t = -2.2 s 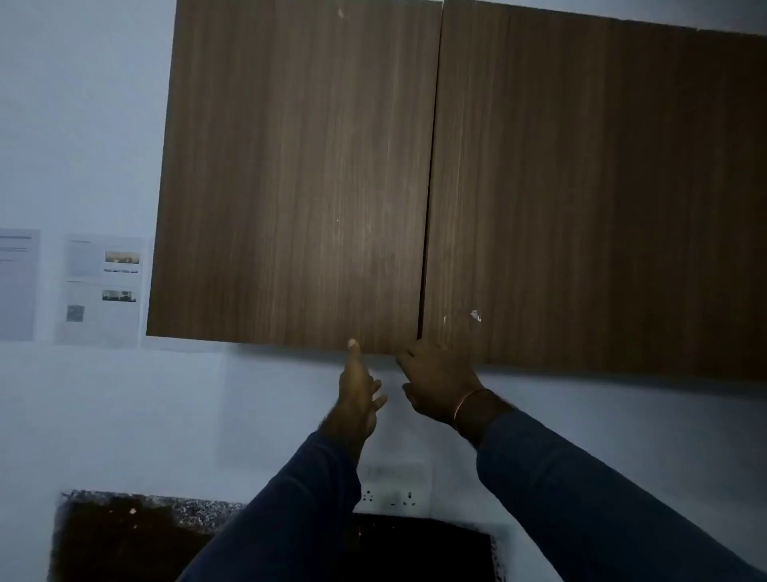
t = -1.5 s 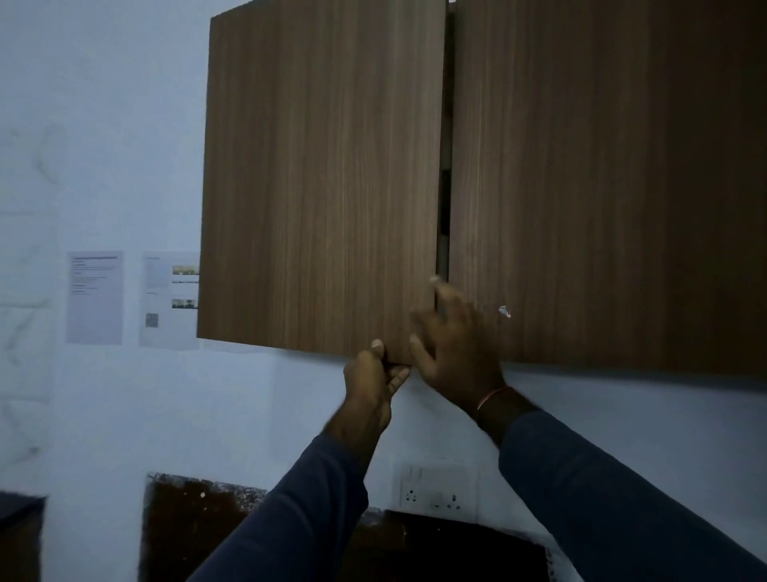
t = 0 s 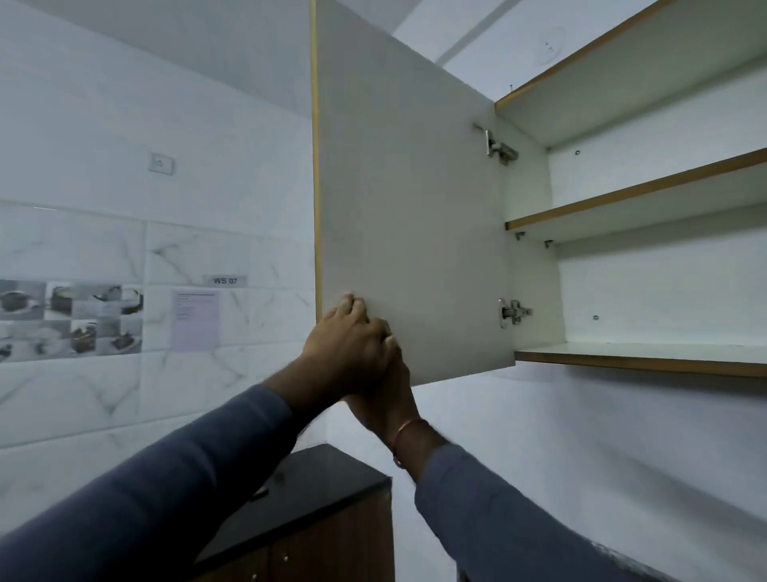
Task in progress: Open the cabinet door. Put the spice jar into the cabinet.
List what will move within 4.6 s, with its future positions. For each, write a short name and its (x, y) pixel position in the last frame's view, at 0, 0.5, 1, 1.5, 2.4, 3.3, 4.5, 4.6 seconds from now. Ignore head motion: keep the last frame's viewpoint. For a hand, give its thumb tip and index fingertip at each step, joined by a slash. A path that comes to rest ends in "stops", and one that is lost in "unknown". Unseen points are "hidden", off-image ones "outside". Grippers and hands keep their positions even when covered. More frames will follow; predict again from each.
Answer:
wooden cabinet door with white inside: hidden (407, 222) (420, 253) (420, 253) hidden hidden hidden hidden

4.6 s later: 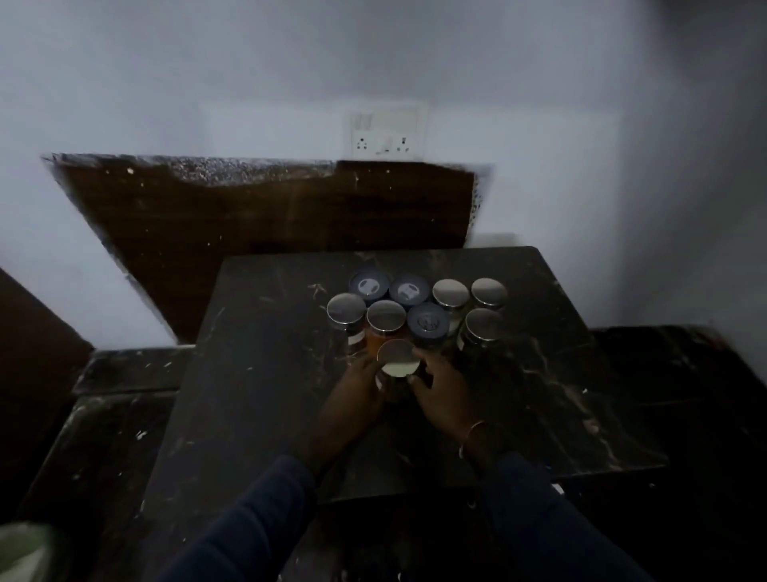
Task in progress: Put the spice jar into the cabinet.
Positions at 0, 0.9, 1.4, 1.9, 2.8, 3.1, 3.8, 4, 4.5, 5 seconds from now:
silver-lidded glass jar of cinnamon: (398, 370) (419, 351) (415, 353) (420, 352) (416, 348) (415, 358) (416, 351) (431, 331) (432, 286) (420, 195)
silver-lidded labelled glass jar of dark spice: (479, 334) (479, 334) (479, 334) (463, 321) (443, 329) (474, 333) (480, 336) stops
left hand: (390, 389)/(392, 358) (429, 362)/(418, 359) (436, 373)/(435, 359) (423, 336)/(430, 336) (432, 344)/(418, 331) (409, 354)/(397, 338) (429, 355)/(404, 328) (429, 308)/(418, 312) (406, 291)/(399, 268) (387, 205)/(382, 175)
right hand: (410, 378)/(411, 348) (430, 370)/(409, 345) (468, 348)/(473, 324) (482, 302)/(483, 293) (442, 317)/(447, 302) (459, 343)/(482, 304) (446, 357)/(453, 309) (413, 362)/(434, 303) (442, 291)/(422, 276) (428, 195)/(407, 196)

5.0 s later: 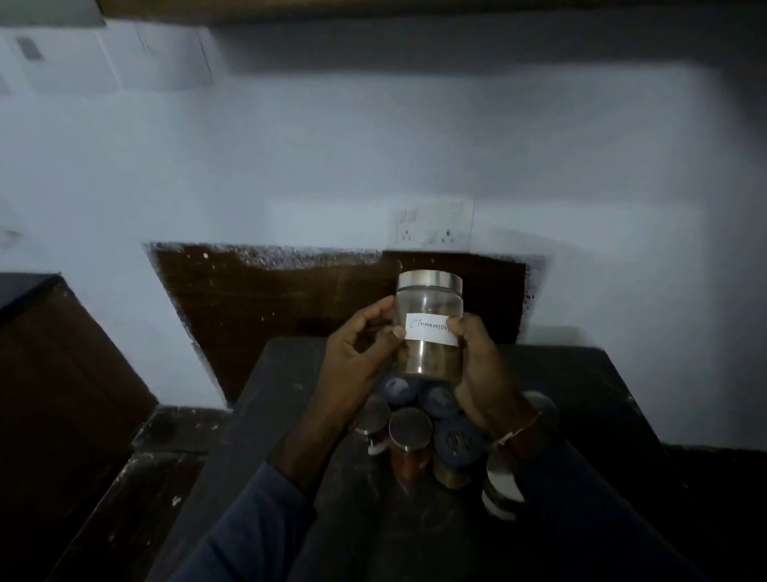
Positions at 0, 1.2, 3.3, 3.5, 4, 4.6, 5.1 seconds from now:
silver-lidded glass jar of cinnamon: (429, 326) outside outside outside outside hidden hidden
left hand: (397, 331)/(394, 298) outside outside outside (311, 164)/(320, 173) (381, 473)/(383, 462) (389, 436)/(371, 392)
right hand: (444, 320)/(423, 317) outside outside outside (334, 221)/(330, 219) (408, 463)/(406, 451) (413, 461)/(414, 425)

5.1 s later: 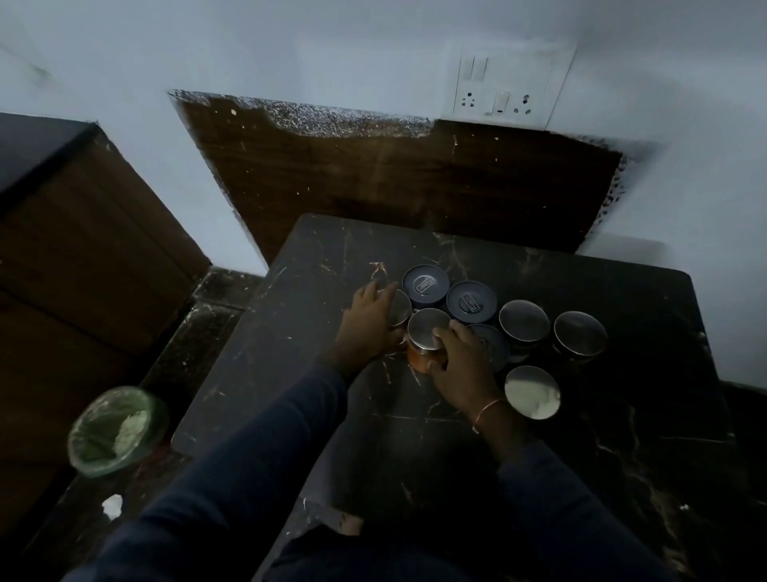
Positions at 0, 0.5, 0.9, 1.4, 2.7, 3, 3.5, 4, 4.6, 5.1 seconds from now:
silver-lidded glass jar of cloves: (393, 316) (386, 343) (396, 365) (421, 318) (392, 331) (382, 318) (395, 326) (393, 206) outside outside
glass spice jar with dark grey lid: (490, 350) (490, 350) (490, 350) (490, 350) (471, 354) (467, 352) (459, 366) (469, 369) stops
left hand: (407, 334)/(394, 287) (397, 355)/(385, 322) (393, 353)/(394, 322) (410, 284)/(418, 284) (400, 311)/(387, 291) (384, 296)/(375, 283) (397, 304)/(385, 279) (363, 177)/(364, 159) outside outside
right hand: (428, 362)/(436, 328) (438, 364)/(434, 329) (442, 348)/(452, 322) (425, 316)/(417, 300) (447, 359)/(480, 331) (455, 340)/(489, 302) (445, 375)/(473, 334) (392, 190)/(413, 166) unknown

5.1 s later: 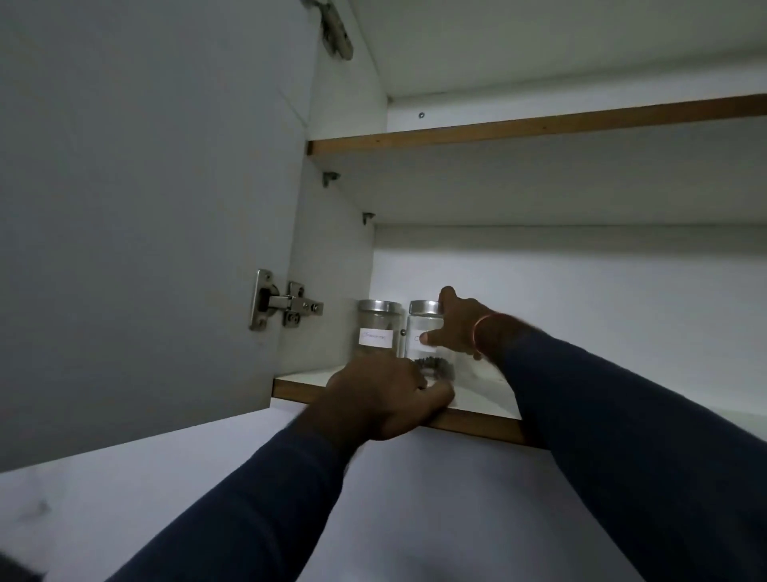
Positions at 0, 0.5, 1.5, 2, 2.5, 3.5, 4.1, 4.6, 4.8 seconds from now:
left hand: (445, 378)/(421, 407) (443, 385)/(402, 403) outside unknown

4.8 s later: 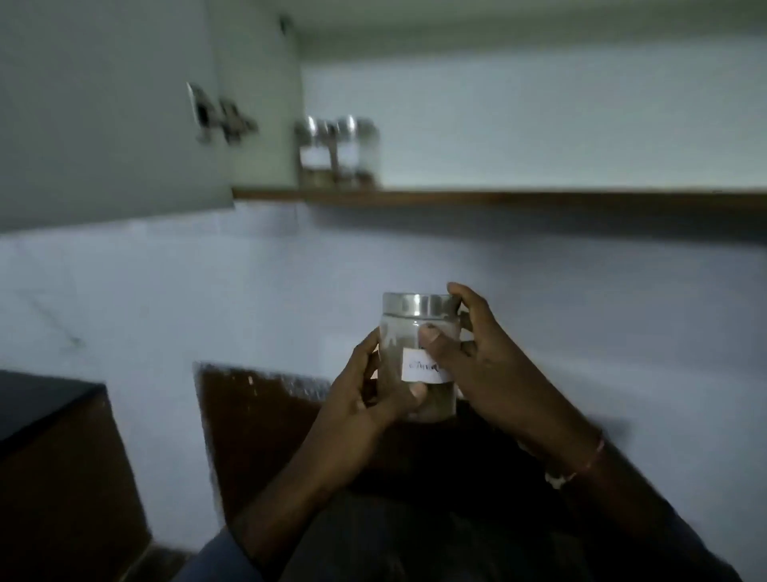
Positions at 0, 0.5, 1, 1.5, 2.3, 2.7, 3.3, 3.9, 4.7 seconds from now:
silver-lidded glass jar of light brown powder: (419, 356) (379, 144) (394, 158) (394, 160) (403, 153) hidden hidden hidden hidden
left hand: (422, 385)/(404, 325) (350, 170)/(355, 173) (355, 173)/(350, 192) (349, 173)/(339, 189) (512, 550)/(515, 547) outside outside outside outside
right hand: (424, 322)/(446, 271) (366, 119)/(389, 102) (383, 145)/(401, 126) (386, 144)/(412, 118) (538, 550)/(535, 547) outside outside outside outside

